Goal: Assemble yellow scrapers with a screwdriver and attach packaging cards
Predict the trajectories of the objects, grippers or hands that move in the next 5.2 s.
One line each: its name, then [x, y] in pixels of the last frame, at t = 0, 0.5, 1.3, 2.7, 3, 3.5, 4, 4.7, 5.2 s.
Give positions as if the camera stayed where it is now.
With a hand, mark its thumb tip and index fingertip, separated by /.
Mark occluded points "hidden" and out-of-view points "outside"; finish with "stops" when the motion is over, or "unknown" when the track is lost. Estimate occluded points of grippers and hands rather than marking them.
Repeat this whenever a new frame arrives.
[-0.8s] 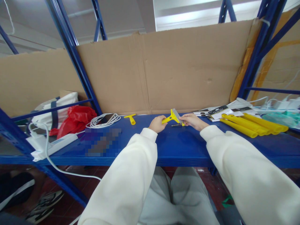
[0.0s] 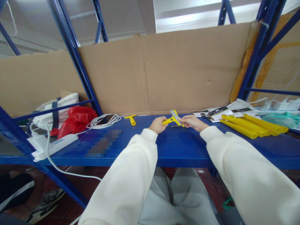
metal scraper blade: [176, 116] [177, 116] [176, 118] [174, 122] stops
yellow scraper clamp plate: [178, 120] [178, 120] [178, 120] [178, 120] [178, 120] [178, 120] [182, 112] [180, 114] [177, 115]
right hand: [175, 119]/[181, 122] [176, 117]/[182, 121] [177, 121]/[180, 123] [185, 118]/[182, 120] [180, 119]/[180, 120] [180, 121]/[181, 120] [185, 115]/[184, 115] [180, 112]/[180, 113] [175, 113]/[176, 113]

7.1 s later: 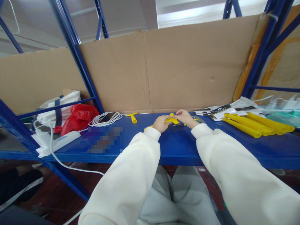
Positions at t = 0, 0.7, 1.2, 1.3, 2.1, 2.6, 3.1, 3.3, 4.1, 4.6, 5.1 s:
yellow long-handled scraper: [168, 121] [170, 122] [171, 123] [171, 123] [171, 124] [171, 124] [172, 125] [172, 125] [173, 125] [173, 124] [168, 119]
yellow scraper clamp plate: [173, 119] [174, 119] [174, 120] [174, 120] [174, 122] [174, 123] [175, 123] [176, 124] [177, 124] [176, 123] [172, 118]
green and yellow screwdriver: [185, 124] [185, 124] [186, 124] [188, 124] [201, 124] stops
left hand: [170, 122]/[173, 117] [170, 123]/[174, 118] [170, 124]/[173, 120] [170, 124]/[173, 120] [170, 125]/[174, 121] [170, 125]/[174, 122] [171, 126]/[174, 123] [171, 126]/[175, 123] [172, 126]/[176, 124] [172, 125]/[175, 122] [168, 121]/[171, 116]
right hand: [170, 117]/[176, 114] [169, 117]/[176, 119] [182, 124]/[184, 123] [183, 124]/[185, 123] [194, 117]/[191, 117] [194, 119]/[193, 119] [177, 117]/[177, 117] [173, 119]/[175, 120] [175, 119]/[174, 120] [176, 116]/[176, 114] [170, 119]/[172, 118]

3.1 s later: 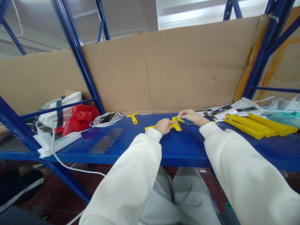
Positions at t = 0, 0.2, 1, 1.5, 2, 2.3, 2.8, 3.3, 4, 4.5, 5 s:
yellow long-handled scraper: [173, 126] [173, 126] [174, 126] [174, 125] [170, 120] [170, 120] [170, 122] [170, 122] [170, 126] stops
yellow scraper clamp plate: [176, 124] [177, 125] [178, 125] [177, 124] [173, 118] [173, 119] [172, 120] [174, 121] [174, 125] stops
left hand: [172, 127]/[175, 124] [172, 127]/[176, 124] [173, 127]/[177, 124] [173, 125]/[177, 123] [169, 122]/[172, 117] [169, 123]/[170, 113] [169, 124]/[170, 116] [170, 125]/[171, 117] [170, 129]/[172, 122] stops
right hand: [178, 117]/[178, 118] [174, 120]/[176, 121] [176, 120]/[176, 121] [177, 117]/[177, 115] [171, 120]/[173, 119] [170, 120]/[173, 120] [171, 120]/[174, 120] [196, 117]/[193, 114] [197, 120]/[195, 120] [196, 120]/[196, 119] [194, 118]/[193, 119]

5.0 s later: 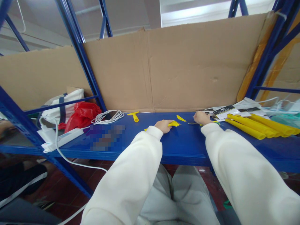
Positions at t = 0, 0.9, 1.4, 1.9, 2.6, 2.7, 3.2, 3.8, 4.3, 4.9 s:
yellow scraper clamp plate: [174, 124] [168, 111] [171, 114] [171, 113] [169, 113] [169, 113] [168, 114] stops
green and yellow screwdriver: [202, 124] [202, 124] [202, 124] [202, 124] [202, 124] [202, 124] [192, 121] [184, 114] [185, 109] [185, 110]
left hand: [171, 127]/[173, 121] [171, 117]/[171, 115] [174, 119]/[174, 118] [175, 119]/[175, 118] [172, 118]/[172, 116] stops
right hand: [195, 118]/[194, 119] [178, 113]/[177, 114] [176, 116]/[176, 117] [177, 116]/[177, 113] unknown

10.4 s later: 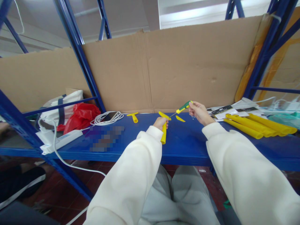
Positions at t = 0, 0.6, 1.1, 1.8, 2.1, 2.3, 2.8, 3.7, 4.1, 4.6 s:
green and yellow screwdriver: [180, 110] [181, 111] [180, 109] [180, 109] [181, 110] [181, 111] [181, 110] [185, 111] [178, 117] [172, 127]
left hand: [168, 120]/[169, 119] [169, 120]/[169, 119] [169, 120]/[169, 119] [168, 120]/[169, 119] [170, 120]/[169, 119] [170, 120]/[169, 119] [170, 120]/[169, 118] [168, 119]/[169, 117] [169, 119]/[169, 118] [169, 119]/[167, 111]
right hand: [186, 101]/[189, 104] [186, 102]/[190, 103] [185, 101]/[189, 104] [185, 102]/[188, 104] [186, 101]/[191, 104] [186, 101]/[190, 104] [185, 101]/[189, 105] [188, 98]/[193, 104] [183, 109]/[184, 112] [180, 121]/[181, 123]

